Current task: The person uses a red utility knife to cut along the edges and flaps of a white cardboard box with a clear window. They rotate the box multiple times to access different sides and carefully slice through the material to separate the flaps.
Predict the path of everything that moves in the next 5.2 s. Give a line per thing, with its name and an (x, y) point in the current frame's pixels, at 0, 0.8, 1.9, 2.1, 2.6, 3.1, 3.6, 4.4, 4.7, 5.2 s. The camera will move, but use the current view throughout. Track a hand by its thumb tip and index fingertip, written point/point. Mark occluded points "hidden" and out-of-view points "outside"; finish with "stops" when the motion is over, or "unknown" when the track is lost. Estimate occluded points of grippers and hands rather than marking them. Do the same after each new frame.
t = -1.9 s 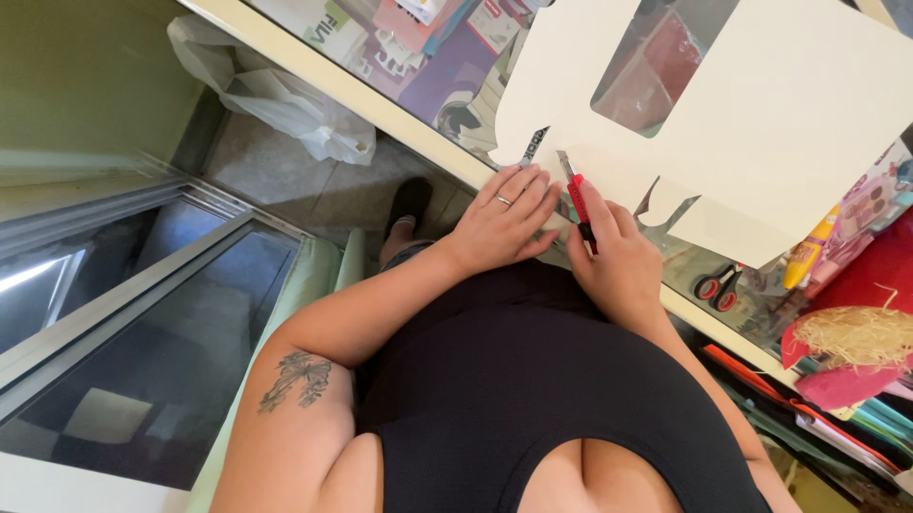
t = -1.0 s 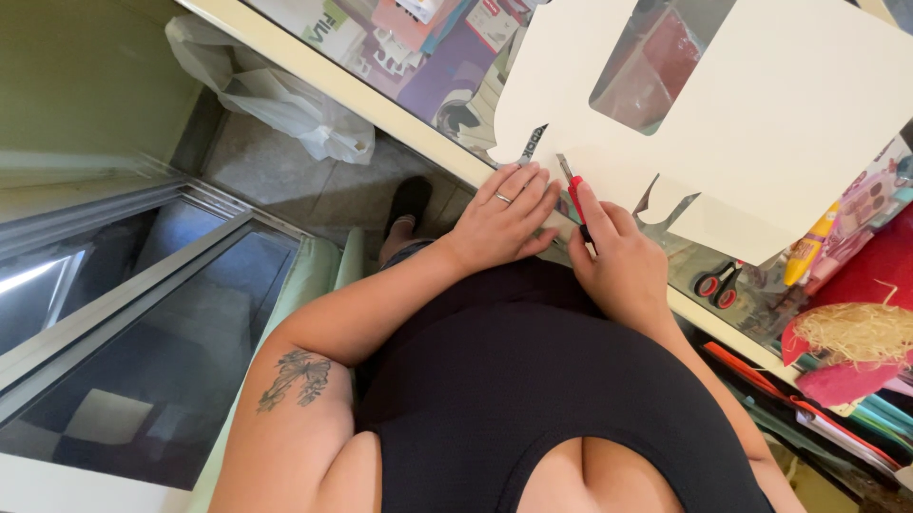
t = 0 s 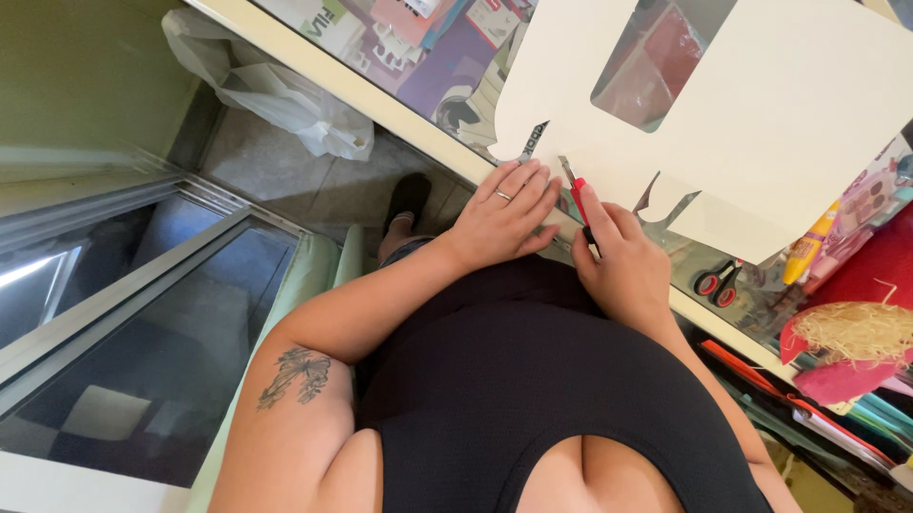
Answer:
white cardboard box with clear window: (703, 101) (704, 102) (744, 95) (756, 92) (763, 98) (754, 101) (759, 101) (793, 126) (805, 135) (811, 131)
red utility knife: (581, 204) (583, 211) (676, 253) (674, 257) (665, 266) (665, 266) (665, 266) hidden hidden hidden
left hand: (559, 222)/(558, 184) (561, 223)/(559, 184) (544, 185)/(528, 165) (559, 162)/(541, 156) (582, 144)/(573, 138) (580, 151)/(574, 147) (584, 157)/(577, 150) (654, 186)/(625, 156) (679, 203)/(647, 166) (678, 202)/(639, 167)
right hand: (581, 232)/(582, 188) (584, 238)/(584, 193) (670, 269)/(669, 253) (668, 276)/(682, 252) (619, 146)/(663, 93) (603, 148)/(639, 86) (599, 155)/(639, 83) (656, 217)/(719, 158) (688, 230)/(747, 172) (699, 233)/(765, 173)

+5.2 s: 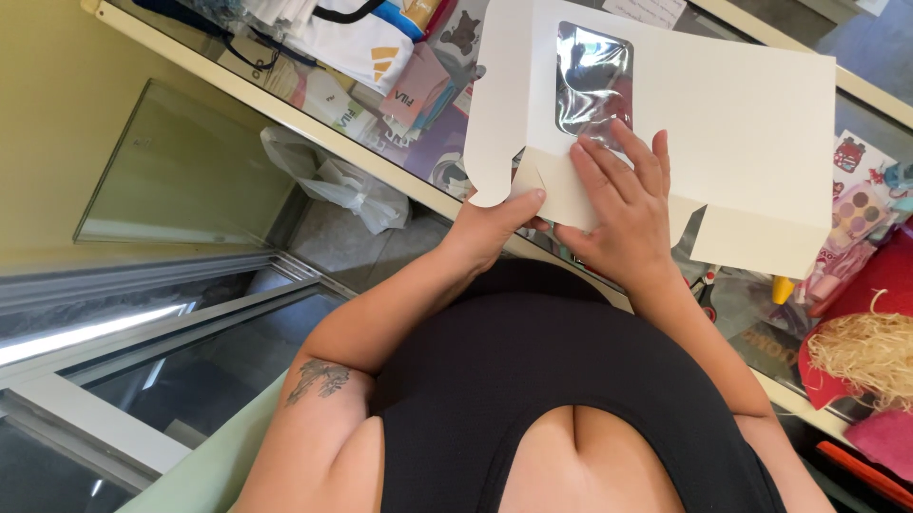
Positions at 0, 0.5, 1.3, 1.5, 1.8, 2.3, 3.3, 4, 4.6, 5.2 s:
white cardboard box with clear window: (649, 128) (651, 125) (651, 122) (651, 121) (650, 123) (649, 122) (643, 113) (640, 115) stops
left hand: (547, 191)/(531, 175) (553, 195)/(542, 182) (555, 204)/(544, 200) (557, 203)/(546, 199) (554, 195)/(544, 199) (552, 196)/(541, 198) (530, 173)/(525, 154) (516, 167)/(516, 154) (540, 181)/(526, 146) (541, 193)/(525, 150)
right hand: (554, 208)/(573, 149) (551, 203)/(565, 150) (555, 202)/(559, 155) (555, 202)/(560, 155) (557, 203)/(557, 158) (555, 202)/(557, 157) (556, 205)/(551, 167) (550, 206)/(544, 178) (549, 207)/(586, 141) (535, 207)/(580, 139)

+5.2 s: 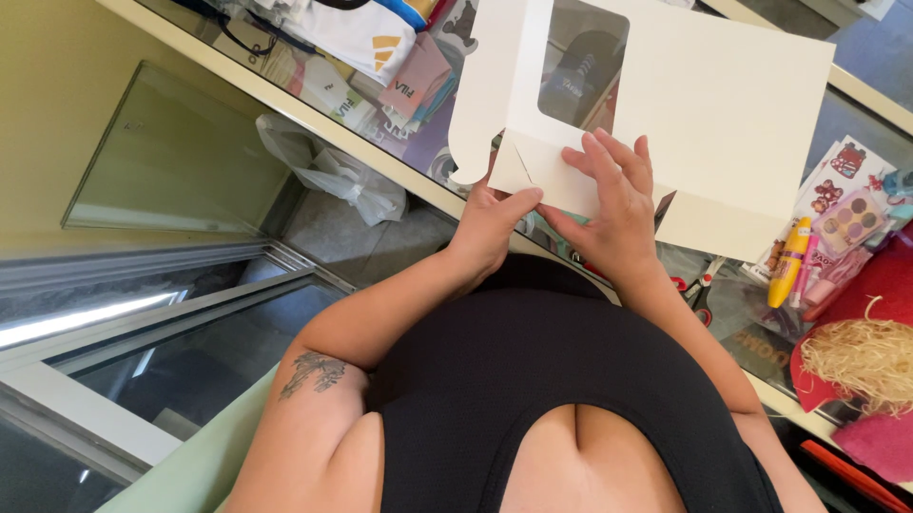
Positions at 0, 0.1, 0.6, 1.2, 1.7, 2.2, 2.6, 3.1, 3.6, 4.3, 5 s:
white cardboard box with clear window: (639, 111) (638, 111) (635, 112) (636, 116) (683, 124) (675, 185) (674, 163) (681, 122) (643, 123) (691, 31) (604, 100)
left hand: (543, 189)/(528, 145) (539, 187)/(527, 146) (542, 187)/(527, 149) (545, 195)/(524, 152) (474, 151)/(498, 150) (520, 54)/(540, 86) (564, 3)/outside (495, 91)/(542, 42) (478, 149)/(489, 114) (489, 11)/outside (495, 148)/(490, 111)
right hand: (537, 203)/(586, 135) (535, 203)/(583, 135) (536, 202)/(582, 137) (538, 203)/(567, 149) (627, 210)/(615, 206) (716, 310)/(711, 309) (798, 325)/(781, 317) (816, 250)/(820, 250) (860, 244)/(793, 191) (872, 68)/outside (731, 173)/(746, 164)

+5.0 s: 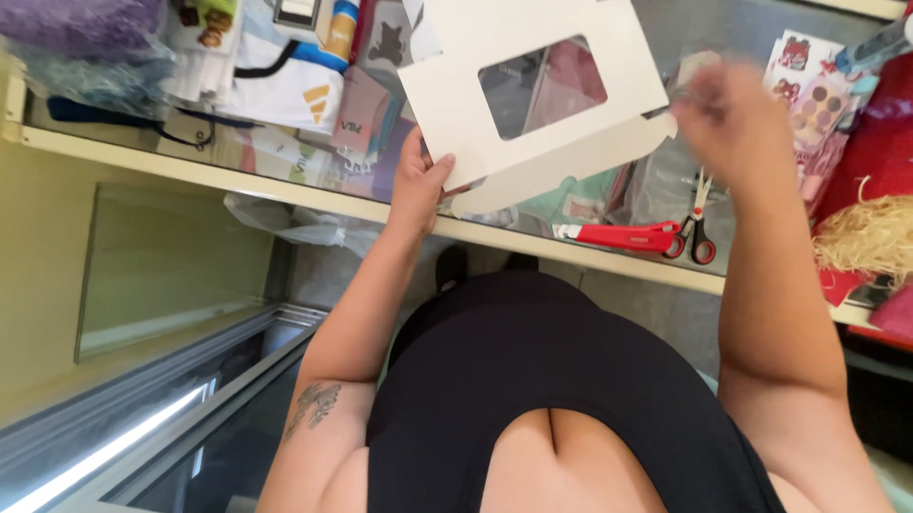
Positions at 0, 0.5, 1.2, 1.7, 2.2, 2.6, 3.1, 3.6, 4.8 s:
white cardboard box with clear window: (539, 78) (538, 85) (510, 87) stops
red utility knife: (619, 235) (595, 225) (456, 172) (443, 196) (438, 196) (438, 195) (423, 196) (422, 199) (463, 181)
left hand: (451, 158)/(436, 125) (449, 163)/(425, 125) (472, 216)/(449, 185) (464, 213)/(447, 185) (461, 214)/(446, 187) (461, 215)/(446, 186) (460, 213)/(445, 186) (459, 212)/(445, 186) (435, 177)/(411, 158)
right hand: (682, 109)/(694, 95) (599, 237)/(595, 212) (488, 183)/(479, 147) (492, 201)/(473, 176) (491, 199)/(469, 174) (492, 200)/(470, 174) (483, 203)/(465, 176) (483, 205)/(465, 175) (497, 176)/(492, 147)

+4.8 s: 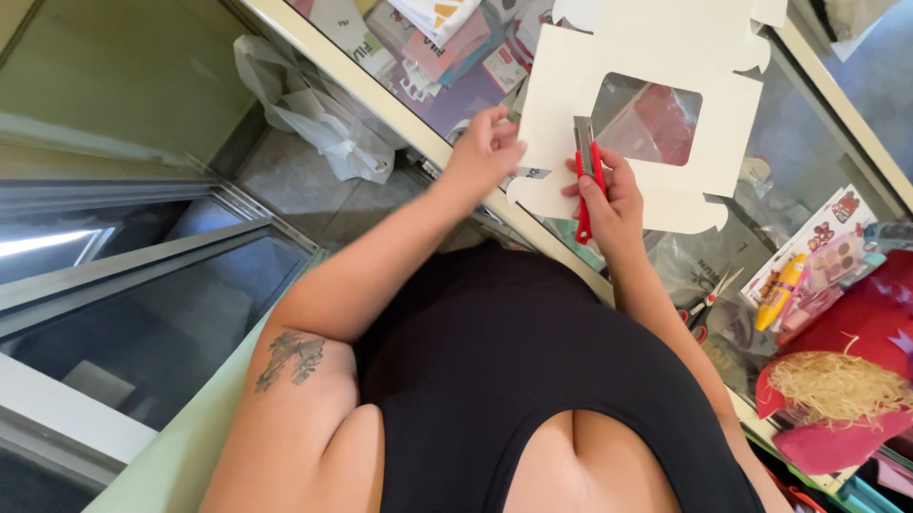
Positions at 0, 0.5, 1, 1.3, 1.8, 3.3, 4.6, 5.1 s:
white cardboard box with clear window: (645, 103) (653, 105) (656, 105) (650, 104) (651, 103) (656, 104) (681, 120) (694, 137)
red utility knife: (588, 174) (589, 176) (571, 177) (561, 171) (559, 169) (597, 179) (597, 196) (595, 220)
left hand: (525, 147)/(502, 112) (530, 155)/(534, 152) (523, 149)/(512, 121) (523, 149)/(512, 120) (524, 150)/(520, 112) (535, 114)/(522, 105) (553, 154)/(548, 159) (568, 175)/(563, 177)
right hand: (585, 179)/(596, 148) (587, 180)/(595, 153) (567, 193)/(574, 157) (563, 190)/(564, 154) (563, 190)/(558, 153) (595, 185)/(598, 159) (588, 215)/(603, 179) (590, 237)/(602, 204)

